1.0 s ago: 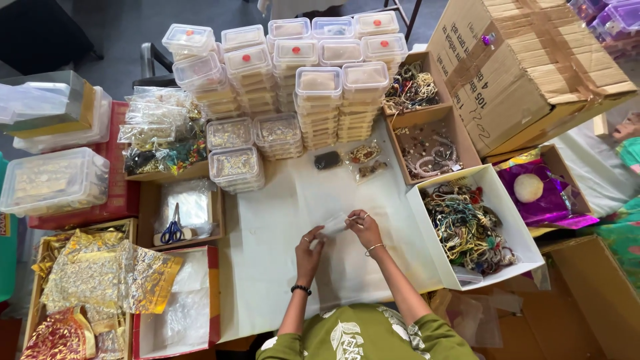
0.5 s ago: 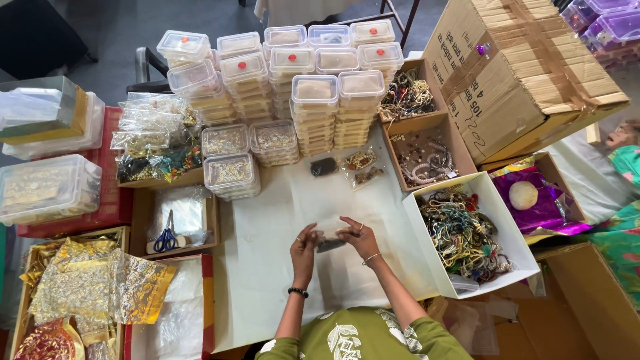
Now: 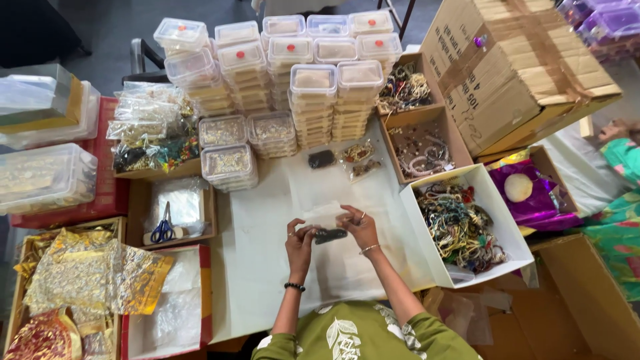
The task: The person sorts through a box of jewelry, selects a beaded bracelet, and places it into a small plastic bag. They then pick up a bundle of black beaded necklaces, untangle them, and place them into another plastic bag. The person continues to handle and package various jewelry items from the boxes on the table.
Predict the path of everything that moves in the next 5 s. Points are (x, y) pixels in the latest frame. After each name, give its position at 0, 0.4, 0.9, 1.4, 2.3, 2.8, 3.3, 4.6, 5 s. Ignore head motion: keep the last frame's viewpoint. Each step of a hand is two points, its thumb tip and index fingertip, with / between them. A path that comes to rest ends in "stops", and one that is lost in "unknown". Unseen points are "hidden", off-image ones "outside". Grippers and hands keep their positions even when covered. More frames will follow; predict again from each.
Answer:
small clear bag of black beads: (327, 227) (327, 225) (320, 222) (325, 220) (321, 219) (312, 225) (319, 228) (329, 178) (321, 176)
left hand: (312, 230)/(306, 222) (310, 228)/(307, 223) (302, 221)/(301, 215) (302, 215)/(306, 216) (321, 231)/(304, 212) (298, 224)/(306, 223) (310, 227)/(317, 223) (291, 223)/(297, 217) (283, 228)/(287, 221)
right hand: (339, 222)/(341, 206) (340, 218)/(340, 212) (335, 216)/(340, 209) (337, 202)/(335, 208) (332, 217)/(334, 207) (321, 226)/(321, 219) (328, 230)/(330, 227) (343, 180)/(345, 180) (382, 198)/(382, 194)

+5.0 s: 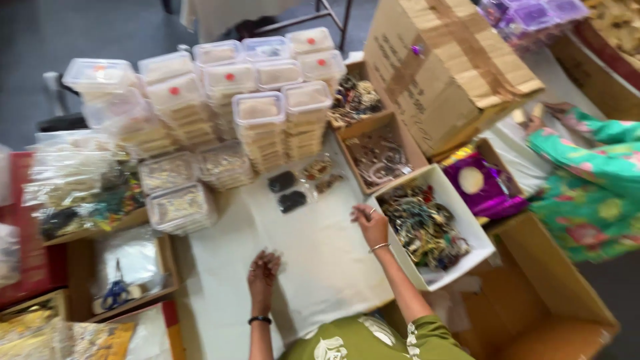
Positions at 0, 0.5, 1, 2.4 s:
left hand: (259, 262)/(263, 252) (255, 264)/(259, 254) (256, 269)/(260, 260) (268, 286)/(274, 277)
right hand: (356, 214)/(355, 210) (423, 245)/(427, 233) (398, 213)/(398, 209) (515, 158)/(506, 171)

